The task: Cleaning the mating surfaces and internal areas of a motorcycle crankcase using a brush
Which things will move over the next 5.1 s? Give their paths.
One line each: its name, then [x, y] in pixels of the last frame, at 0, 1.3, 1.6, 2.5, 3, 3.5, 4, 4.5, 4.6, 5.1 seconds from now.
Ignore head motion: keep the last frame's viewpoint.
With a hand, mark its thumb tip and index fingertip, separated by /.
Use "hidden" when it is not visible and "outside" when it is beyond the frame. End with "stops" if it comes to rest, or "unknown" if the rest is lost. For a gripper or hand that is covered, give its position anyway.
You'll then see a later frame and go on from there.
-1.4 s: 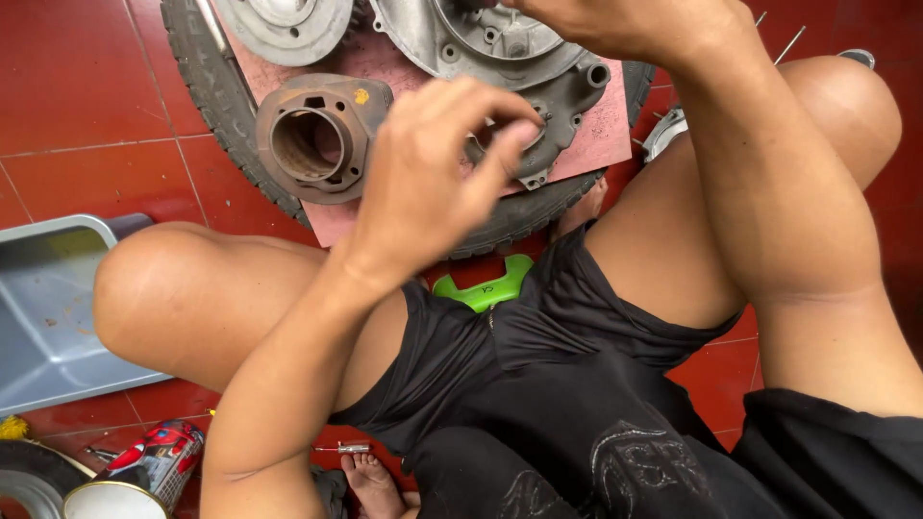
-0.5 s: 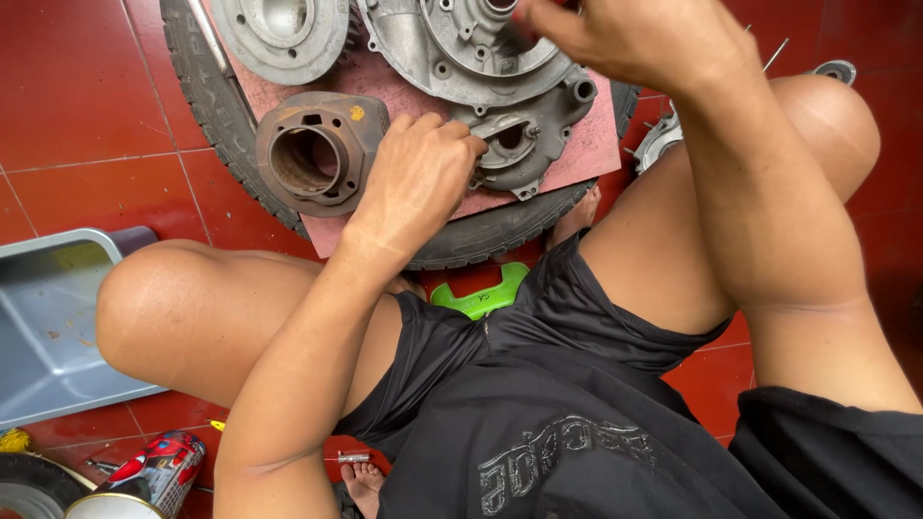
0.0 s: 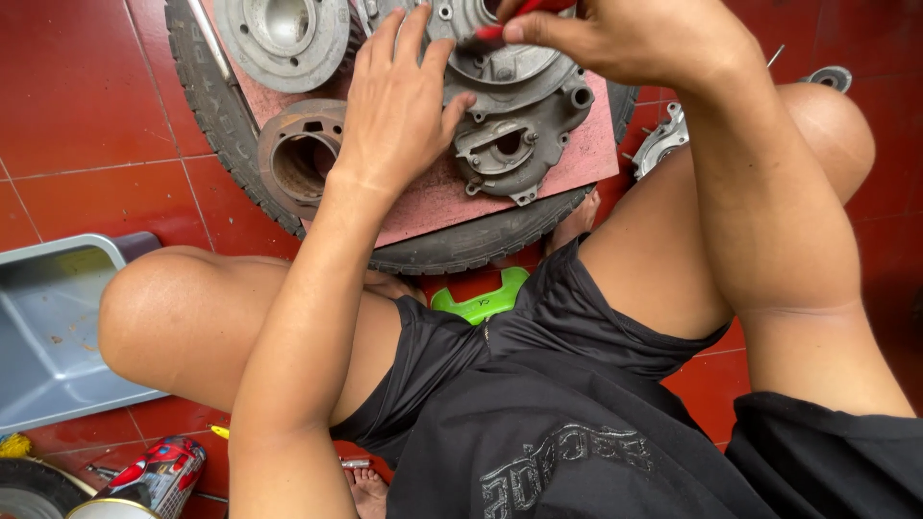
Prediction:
grey aluminium crankcase half: [490, 84] [490, 84] [489, 68] [516, 120] [574, 128] [558, 102] [518, 59] [513, 67] [514, 71] [536, 69]
red-handled brush: [505, 27] hidden outside [595, 59] [717, 12] [669, 26] [623, 51] outside outside [630, 73]
left hand: [467, 99]/[443, 37] [548, 177]/[502, 105] [512, 186]/[435, 144] [509, 178]/[491, 133] [592, 215]/[560, 143] [511, 168]/[476, 113] [538, 213]/[540, 192] [541, 187]/[537, 186] [536, 191]/[532, 189] [556, 241]/[564, 197]
right hand: [520, 19]/[534, 13] outside outside [575, 68]/[585, 76] [645, 26]/[628, 5] [612, 39]/[613, 59] [611, 22]/[588, 25] outside outside [615, 27]/[630, 48]

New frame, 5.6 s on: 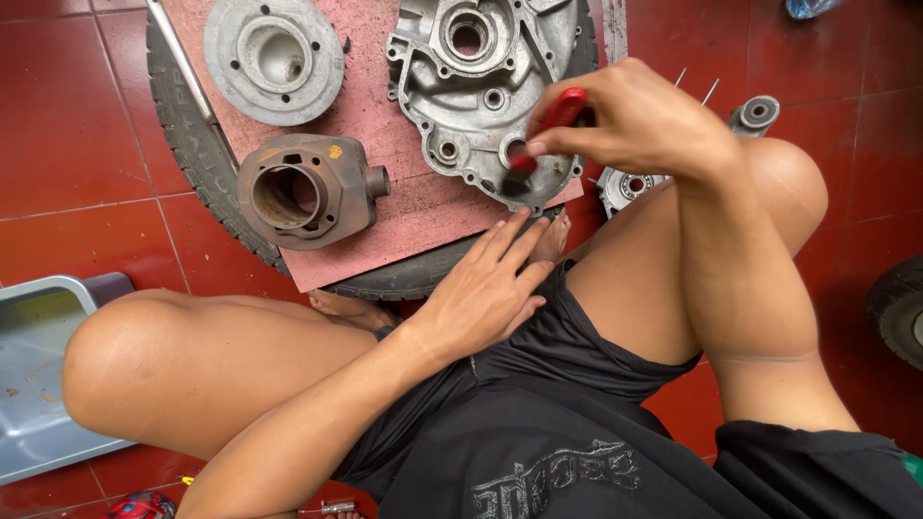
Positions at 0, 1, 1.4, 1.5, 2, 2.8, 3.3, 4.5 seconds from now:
red-handled brush: [548, 127] [551, 25] [546, 53] [545, 54] [548, 66] [538, 57] [538, 68] [535, 82]
left hand: [538, 299]/[542, 260] [477, 194]/[484, 170] [478, 197]/[476, 183] [476, 194]/[473, 186] [485, 177]/[475, 177] [490, 187]/[485, 182] [469, 212]/[465, 192] [477, 180]/[479, 168]
right hand: [533, 151]/[532, 131] [522, 36]/[548, 27] [528, 65]/[537, 42] [529, 69]/[539, 45] [524, 80]/[534, 62] [519, 68]/[530, 51] [520, 79]/[532, 57] [514, 93]/[523, 70]

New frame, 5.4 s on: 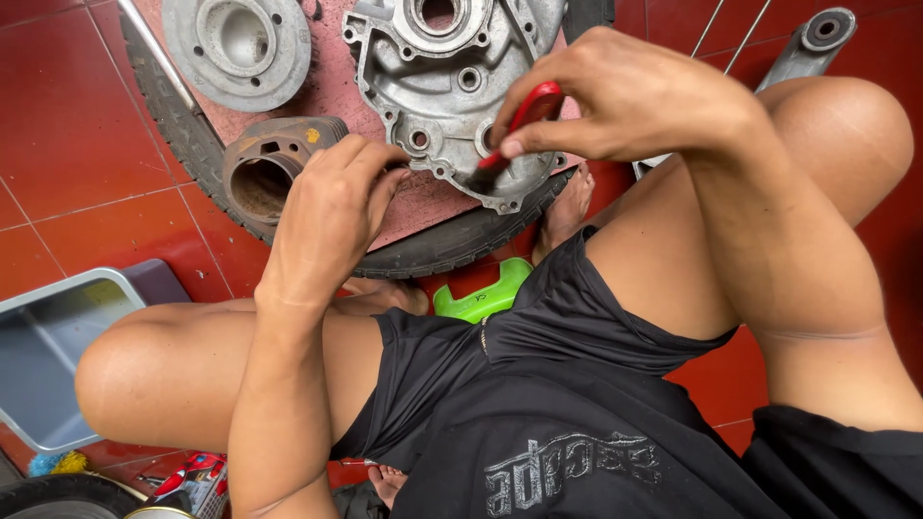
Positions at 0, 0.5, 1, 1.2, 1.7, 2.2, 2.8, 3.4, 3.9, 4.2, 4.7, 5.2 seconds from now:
red-handled brush: [519, 127] [516, 78] [511, 16] [507, 16] [522, 25] [494, 128] [480, 158] [482, 131] [470, 121] [467, 124] [456, 137] [463, 120]
left hand: [401, 180]/[403, 158] [461, 184]/[469, 163] [465, 198]/[469, 167] [476, 191]/[469, 164] [481, 192]/[469, 179] [457, 182]/[460, 170] [432, 171]/[430, 152] [414, 157]/[395, 142] [432, 159]/[415, 146] [435, 157]/[418, 143] [435, 155]/[426, 140] [434, 157]/[426, 142]

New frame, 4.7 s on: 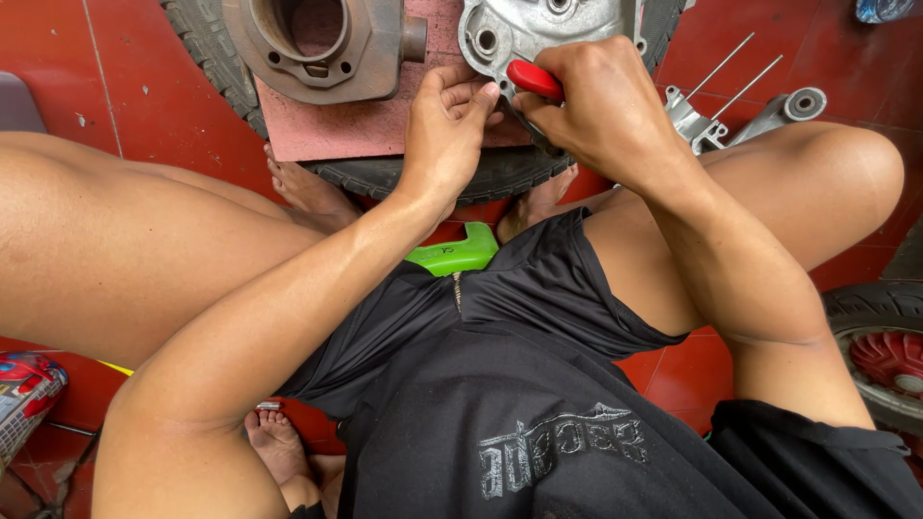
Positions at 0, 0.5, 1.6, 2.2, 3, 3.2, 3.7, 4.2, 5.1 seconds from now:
red-handled brush: [537, 81] [542, 67] [607, 53] [631, 14] [652, 7] [599, 77] [631, 51] [606, 45] outside
left hand: [493, 93]/[480, 75] [492, 96]/[480, 77] [496, 122]/[472, 80] [496, 126]/[442, 139] [545, 101]/[561, 88] [525, 61]/[546, 43] [519, 48]/[535, 27] [530, 61]/[549, 38] [536, 128]/[546, 117]
right hand: [530, 104]/[549, 100] [533, 103]/[532, 95] [581, 58]/[602, 64] [608, 28]/[613, 2] [628, 19]/[637, 1] [586, 89]/[585, 84] [618, 81]/[605, 67] [598, 65]/[583, 56] outside/[658, 8]

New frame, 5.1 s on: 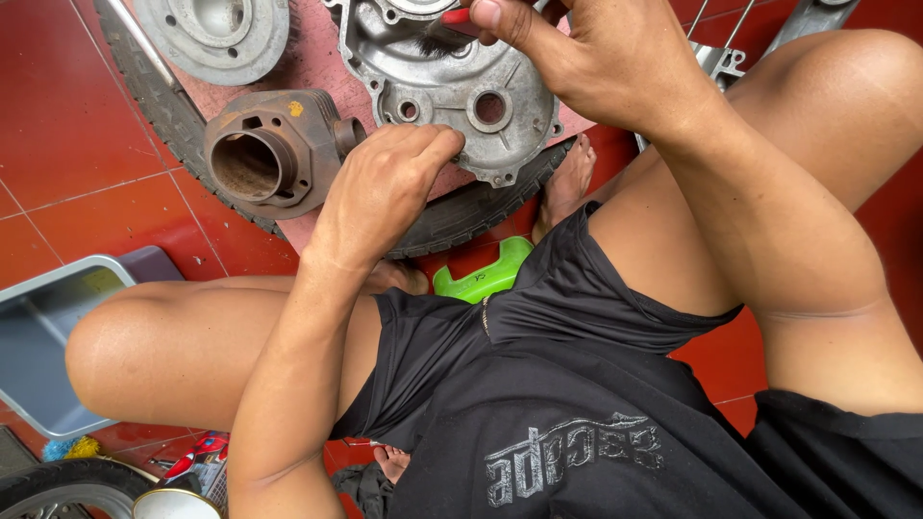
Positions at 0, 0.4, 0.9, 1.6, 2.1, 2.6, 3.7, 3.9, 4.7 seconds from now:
right hand: [481, 10]/[494, 13] [476, 12]/[474, 8] [473, 11]/[468, 7] [474, 19]/[474, 8] [475, 15]/[496, 12] [473, 13]/[492, 8] [472, 12]/[496, 8] [467, 14]/[494, 10] [469, 23]/[485, 19]

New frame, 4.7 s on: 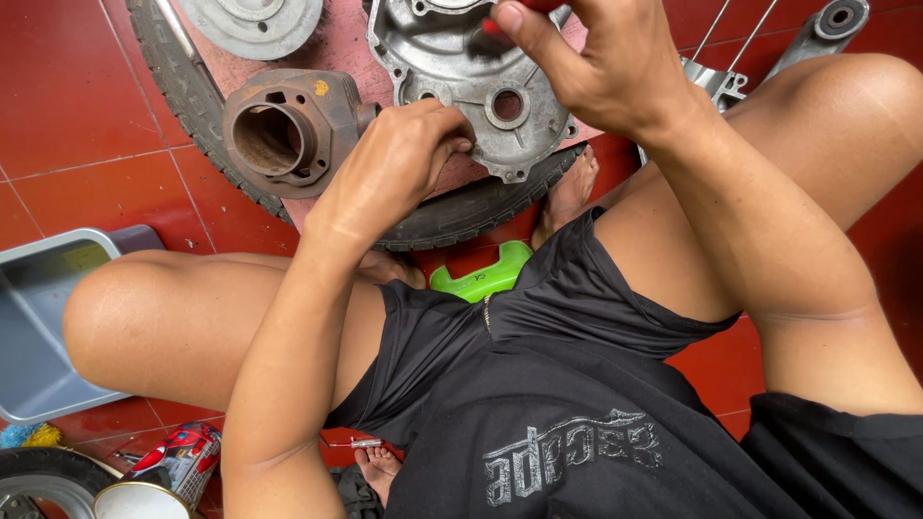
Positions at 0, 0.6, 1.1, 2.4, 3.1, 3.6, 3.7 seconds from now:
red-handled brush: [498, 23] [490, 94] [495, 84] [480, 124] [457, 40] [405, 21] [413, 14]
left hand: [455, 144]/[461, 138] [449, 149]/[438, 116] [443, 151]/[448, 124] [435, 137]/[443, 125] [442, 129]/[447, 120] [438, 130]/[439, 127] [437, 130]/[439, 127]
right hand: [506, 13]/[521, 12] [471, 136]/[476, 126] [476, 125]/[498, 121] [463, 136]/[483, 129] [413, 68]/[428, 53] [376, 45]/[364, 21] [380, 40]/[369, 23]

